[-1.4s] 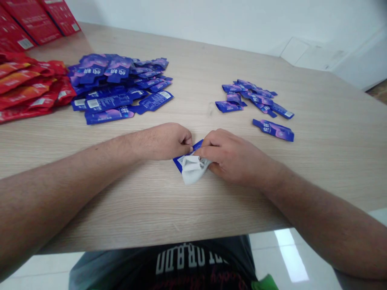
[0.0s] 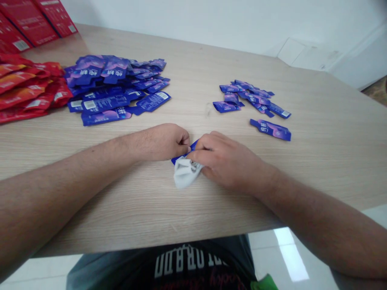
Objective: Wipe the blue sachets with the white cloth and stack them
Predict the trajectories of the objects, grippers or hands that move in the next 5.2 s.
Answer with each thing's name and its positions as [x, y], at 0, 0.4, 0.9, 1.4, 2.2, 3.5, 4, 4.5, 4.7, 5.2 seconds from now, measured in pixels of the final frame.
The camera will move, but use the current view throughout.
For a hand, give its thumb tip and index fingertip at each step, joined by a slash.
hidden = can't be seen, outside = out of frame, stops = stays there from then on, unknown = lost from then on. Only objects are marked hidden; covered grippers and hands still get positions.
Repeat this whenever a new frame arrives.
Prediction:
white cloth: [186, 172] [192, 163] [176, 190] [205, 144] [184, 171] [207, 136] [211, 124] [213, 128] [213, 129] [216, 149]
blue sachet: [187, 155] [189, 159] [183, 157] [194, 159] [185, 154] [141, 104] stops
blue sachet: [226, 106] [226, 106] [226, 106] [226, 106] [226, 106] [226, 106] [226, 106] [226, 106] [228, 107] [201, 137]
left hand: [186, 149]/[183, 154] [187, 149]/[184, 154] [185, 150]/[182, 154] [186, 149]/[184, 154] [186, 150]/[183, 155] [119, 81]/[117, 71] [190, 131]/[191, 128] [225, 113]/[220, 100] [222, 112]/[217, 105] [190, 126]/[185, 134]
right hand: [198, 164]/[191, 164] [201, 160]/[192, 157] [193, 170]/[186, 171] [216, 147]/[207, 145] [199, 159]/[193, 158] [217, 137]/[211, 133] [220, 130]/[216, 125] [224, 132]/[222, 130] [225, 133]/[222, 130] [226, 156]/[222, 154]

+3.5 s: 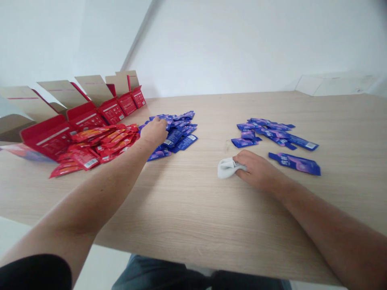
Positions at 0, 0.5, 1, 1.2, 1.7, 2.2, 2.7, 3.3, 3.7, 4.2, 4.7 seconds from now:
white cloth: [228, 168] [231, 157] [233, 161] [233, 161] [236, 180] [234, 171] [225, 181] [218, 193] [223, 182] [216, 194] [211, 197]
blue sachet: [244, 143] [244, 143] [244, 143] [246, 142] [222, 169] [220, 187] [220, 191] [214, 185] [220, 192] [214, 186] [216, 188]
left hand: [168, 133]/[167, 126] [213, 164]/[214, 161] [244, 147]/[239, 136] [241, 145]/[237, 140] [213, 160]/[209, 166] [214, 177]/[211, 180] stops
right hand: [237, 169]/[231, 166] [239, 163]/[235, 158] [243, 165]/[242, 163] [244, 165]/[241, 162] [246, 187]/[243, 185] [244, 174]/[239, 171] [235, 181]/[228, 181] [233, 188]/[226, 187] [234, 184]/[228, 183] [230, 191]/[221, 187] [222, 192]/[214, 191]

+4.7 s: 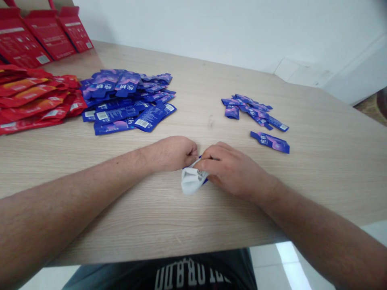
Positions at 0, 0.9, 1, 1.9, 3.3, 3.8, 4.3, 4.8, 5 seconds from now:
white cloth: [192, 180] [194, 178] [200, 169] [204, 173] [197, 179] [203, 164] [197, 174] [199, 175] [204, 165]
blue sachet: [198, 169] [196, 164] [198, 171] [197, 163] [195, 163] [197, 169] [195, 161] [195, 162] [197, 169]
right hand: [205, 174]/[196, 173] [206, 171]/[199, 169] [209, 168]/[202, 165] [214, 173]/[210, 172] [212, 169]/[205, 167] [212, 165]/[206, 162] [210, 168]/[205, 165] [212, 169]/[207, 166] [214, 166]/[209, 163]

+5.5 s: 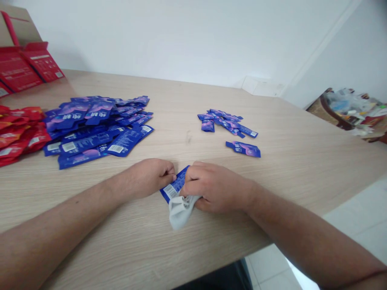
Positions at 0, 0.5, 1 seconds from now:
white cloth: [181, 210] [184, 186] [175, 200]
right hand: [195, 195]/[189, 195] [194, 185]/[189, 184] [189, 189]/[184, 188]

